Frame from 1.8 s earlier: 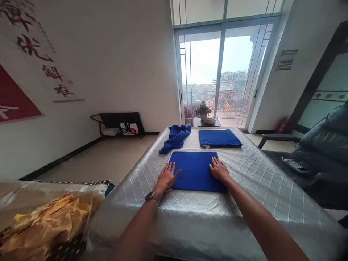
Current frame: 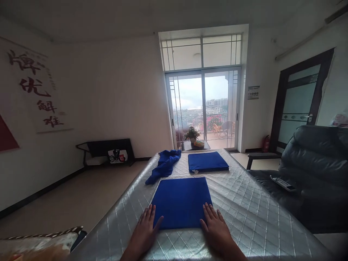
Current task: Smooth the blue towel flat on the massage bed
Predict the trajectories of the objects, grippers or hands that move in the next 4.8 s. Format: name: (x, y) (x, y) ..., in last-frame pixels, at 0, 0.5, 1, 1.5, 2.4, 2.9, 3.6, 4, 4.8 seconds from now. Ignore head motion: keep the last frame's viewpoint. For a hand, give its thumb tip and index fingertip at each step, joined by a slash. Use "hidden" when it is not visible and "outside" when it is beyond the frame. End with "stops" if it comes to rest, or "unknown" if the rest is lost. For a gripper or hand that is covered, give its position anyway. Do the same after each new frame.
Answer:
right hand: (201, 220)/(203, 207) (200, 219)/(202, 207) (200, 219)/(202, 207) (200, 220)/(202, 206) (202, 220)/(203, 207) (201, 207)/(201, 197) stops

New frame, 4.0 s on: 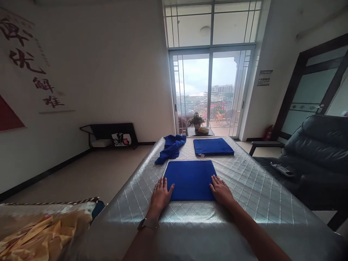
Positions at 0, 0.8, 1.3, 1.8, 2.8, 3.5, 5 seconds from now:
left hand: (174, 185)/(165, 178) (173, 186)/(165, 180) (208, 179)/(204, 173) (203, 179)/(199, 172) (173, 177)/(166, 173) (173, 177)/(166, 172) (176, 172)/(170, 169)
right hand: (211, 185)/(212, 177) (210, 184)/(211, 177) (208, 180)/(209, 172) (208, 179)/(209, 172) (208, 179)/(209, 172) (205, 172)/(208, 167) (205, 173)/(208, 167)

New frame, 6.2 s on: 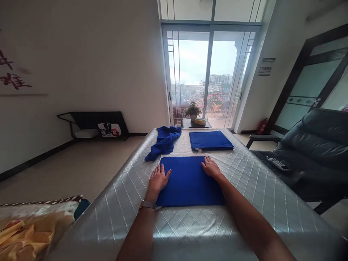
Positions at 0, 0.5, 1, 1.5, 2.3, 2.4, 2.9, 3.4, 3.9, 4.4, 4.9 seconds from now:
left hand: (171, 170)/(162, 165) (196, 174)/(194, 166) (213, 159)/(210, 156) (204, 162)/(203, 158) (171, 162)/(167, 158) (171, 162)/(167, 158) (167, 161)/(164, 159) (166, 162)/(164, 159) (167, 161)/(164, 158) (203, 169)/(201, 162) (206, 164)/(200, 159)

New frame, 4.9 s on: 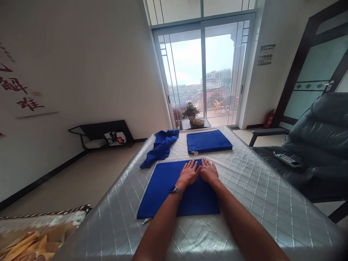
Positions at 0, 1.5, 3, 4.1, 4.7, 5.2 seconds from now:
left hand: (201, 168)/(197, 162) (166, 171)/(161, 166) (207, 174)/(204, 167) (164, 179)/(157, 174) (160, 180)/(155, 175) (192, 188)/(190, 177)
right hand: (201, 167)/(203, 160) (201, 166)/(203, 159) (203, 178)/(204, 167) (201, 174)/(205, 166) (203, 186)/(207, 176) (203, 186)/(207, 176)

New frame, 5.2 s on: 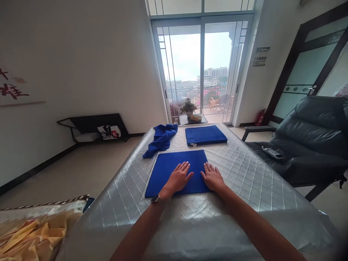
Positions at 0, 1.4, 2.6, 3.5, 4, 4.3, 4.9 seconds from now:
right hand: (202, 172)/(204, 164) (203, 185)/(206, 174) (204, 187)/(207, 176) (205, 187)/(207, 176) (201, 176)/(204, 167) (200, 174)/(204, 166) unknown

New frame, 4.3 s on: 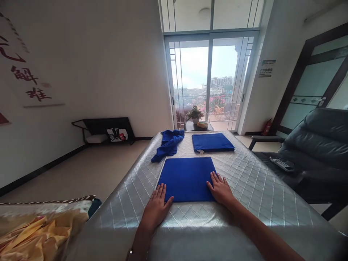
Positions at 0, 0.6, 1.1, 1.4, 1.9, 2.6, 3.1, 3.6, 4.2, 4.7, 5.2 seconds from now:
left hand: (173, 197)/(166, 185) (201, 195)/(197, 182) (200, 183)/(195, 174) (173, 182)/(168, 174) (171, 182)/(165, 175) (169, 180)/(163, 175) (209, 181)/(205, 172) (189, 171)/(183, 166) (173, 170)/(165, 167) (172, 170)/(166, 167) (178, 170)/(172, 164)

